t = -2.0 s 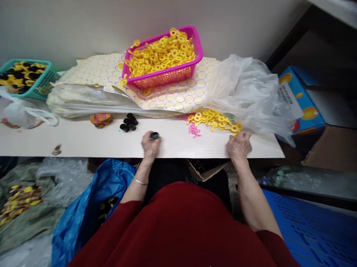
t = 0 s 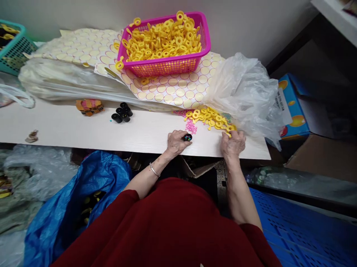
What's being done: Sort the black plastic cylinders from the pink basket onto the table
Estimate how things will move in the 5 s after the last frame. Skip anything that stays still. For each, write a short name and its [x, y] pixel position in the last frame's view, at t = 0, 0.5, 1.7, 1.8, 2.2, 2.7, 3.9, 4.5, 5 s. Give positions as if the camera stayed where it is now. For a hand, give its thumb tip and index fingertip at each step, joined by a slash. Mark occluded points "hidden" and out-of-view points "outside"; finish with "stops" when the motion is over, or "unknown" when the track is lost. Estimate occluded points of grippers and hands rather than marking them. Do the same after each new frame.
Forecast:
black plastic cylinder: [187, 137] [187, 138] [196, 143] [198, 142] stops
yellow plastic ring cap: [228, 133] [210, 140] [207, 142] [207, 142] [207, 142] [207, 142] hidden [209, 141] [202, 143]
left hand: [189, 142]/[189, 135] [189, 143]/[189, 136] [197, 148]/[198, 141] [199, 147]/[200, 140] [200, 148]/[201, 141] [201, 149]/[202, 142] [204, 148]/[201, 144] [202, 149]/[202, 142] [200, 147]/[201, 142]
right hand: [224, 133]/[224, 133] [212, 136]/[211, 140] [224, 144]/[221, 145] [224, 144]/[221, 143] [226, 142]/[223, 141] [227, 140]/[225, 140] [204, 143]/[201, 145] [207, 142]/[208, 140] [201, 145]/[201, 142]

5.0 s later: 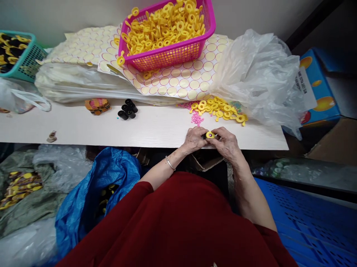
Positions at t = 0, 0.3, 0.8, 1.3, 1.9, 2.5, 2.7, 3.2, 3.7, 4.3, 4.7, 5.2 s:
black plastic cylinder: [206, 137] [207, 138] [209, 142] [209, 143] [212, 144] [218, 157] hidden hidden hidden hidden hidden hidden
yellow plastic ring cap: [210, 135] [209, 135] [211, 139] [211, 139] [216, 143] [220, 155] [222, 162] [216, 158] [210, 159] [207, 162] [208, 166] [199, 159]
left hand: [208, 140]/[209, 135] [206, 132]/[209, 132] [211, 131]/[210, 135] [212, 130]/[211, 134] [218, 149]/[214, 139] [222, 160]/[221, 154] [224, 167]/[224, 164] [223, 169]/[225, 159] [213, 168]/[215, 159] [211, 168]/[211, 160] [208, 170]/[212, 167] [126, 119]/[118, 113]
right hand: [208, 138]/[208, 135] [207, 137]/[208, 135] [212, 128]/[209, 133] [210, 128]/[210, 134] [230, 148]/[220, 142] [222, 159]/[217, 148] [218, 167]/[215, 153] [216, 161]/[213, 152] [208, 164]/[204, 155] [203, 161]/[201, 156] [202, 164]/[199, 156] [198, 159]/[198, 159]

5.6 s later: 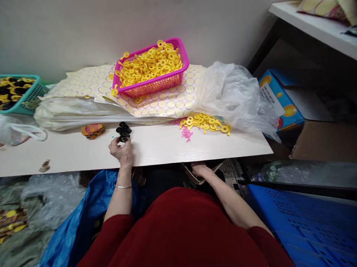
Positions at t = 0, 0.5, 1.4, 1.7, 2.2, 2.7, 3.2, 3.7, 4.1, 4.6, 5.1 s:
black plastic cylinder: [123, 138] [183, 145] [185, 146] [186, 146] [190, 146] [188, 147] [190, 145] [189, 146] stops
yellow plastic ring cap: hidden hidden hidden hidden hidden hidden [210, 131] [201, 137] [199, 137] [192, 145] [192, 145]
left hand: [129, 139]/[122, 137] [186, 150]/[185, 143] [189, 149]/[187, 143] [190, 150]/[188, 143] [194, 150]/[191, 145] [192, 149]/[191, 146] [193, 150]/[192, 144] [193, 151]/[192, 144] [194, 150]/[192, 144] [191, 150]/[192, 144] [191, 143]/[194, 142]
right hand: [188, 173]/[190, 168] [198, 151]/[196, 153] [201, 145]/[200, 147] [201, 142]/[202, 143] [200, 142]/[198, 144] [192, 144]/[191, 147] [205, 131]/[206, 134] [203, 139]/[207, 136] [196, 139]/[198, 137] [189, 148]/[189, 144] [187, 148]/[189, 141]

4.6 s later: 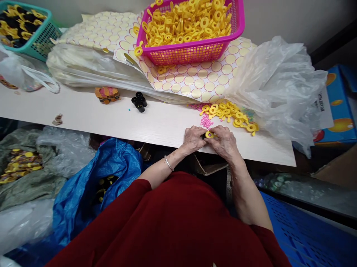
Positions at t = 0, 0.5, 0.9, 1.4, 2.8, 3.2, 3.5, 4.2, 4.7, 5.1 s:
yellow plastic ring cap: [209, 135] [210, 135] [209, 137] [209, 135] [219, 168] [209, 163] [206, 164] hidden hidden hidden
black plastic cylinder: [136, 100] [136, 100] [136, 100] [136, 100] [136, 100] [136, 100] [135, 103] [198, 132] [209, 139] [210, 138]
left hand: [206, 140]/[208, 134] [209, 132]/[212, 132] [212, 131]/[211, 134] [215, 138]/[213, 135] [227, 180]/[221, 169] [172, 125]/[167, 120] [142, 104]/[136, 106] [200, 136]/[199, 131] [210, 145]/[209, 137] [212, 145]/[209, 138]
right hand: [206, 137]/[206, 133] [205, 136]/[207, 130] [212, 128]/[207, 132] [213, 128]/[209, 133] [225, 175]/[218, 160] [205, 163]/[205, 159] [207, 164]/[204, 160] [208, 129]/[205, 131] [219, 133]/[218, 135] [219, 135]/[216, 136]

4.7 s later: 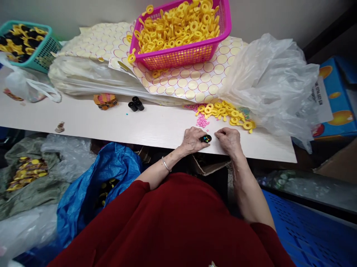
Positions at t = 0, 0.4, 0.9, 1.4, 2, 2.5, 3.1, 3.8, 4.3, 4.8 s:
yellow plastic ring cap: hidden hidden hidden hidden [244, 127] [208, 136] [207, 137] [209, 140] [208, 137] [210, 139]
left hand: [208, 145]/[207, 137] [209, 145]/[207, 138] [207, 142]/[207, 138] [206, 142]/[207, 138] [209, 144]/[207, 137] [207, 144]/[206, 138] [203, 142]/[208, 134] [209, 134]/[209, 139] [209, 133]/[208, 137] [212, 132]/[211, 137]
right hand: [216, 132]/[215, 134] [216, 134]/[214, 136] [209, 137]/[206, 140] [208, 136]/[205, 140] [234, 127]/[238, 122] [206, 138]/[206, 133] [206, 138]/[205, 137] [210, 131]/[208, 136] stops

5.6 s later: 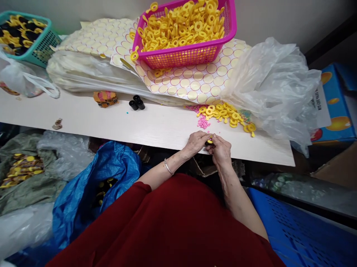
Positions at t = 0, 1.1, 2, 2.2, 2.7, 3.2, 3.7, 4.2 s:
black plastic cylinder: [209, 145] [209, 150] [218, 161] [220, 165] [218, 167] [214, 153] [212, 143] [210, 146]
yellow plastic ring cap: [210, 141] [212, 148] [227, 161] [242, 166] [226, 168] [219, 153] [215, 141] [211, 143]
left hand: [212, 134]/[212, 140] [216, 156]/[214, 148] [230, 174]/[226, 163] [228, 180]/[227, 165] [231, 179]/[228, 166] [225, 163]/[222, 151] [213, 138]/[212, 139] [215, 135]/[211, 141]
right hand: [211, 132]/[208, 136] [216, 147]/[215, 145] [226, 166]/[227, 159] [244, 168]/[239, 161] [223, 172]/[225, 161] [217, 155]/[218, 146] [208, 142]/[212, 140] [213, 134]/[210, 139]

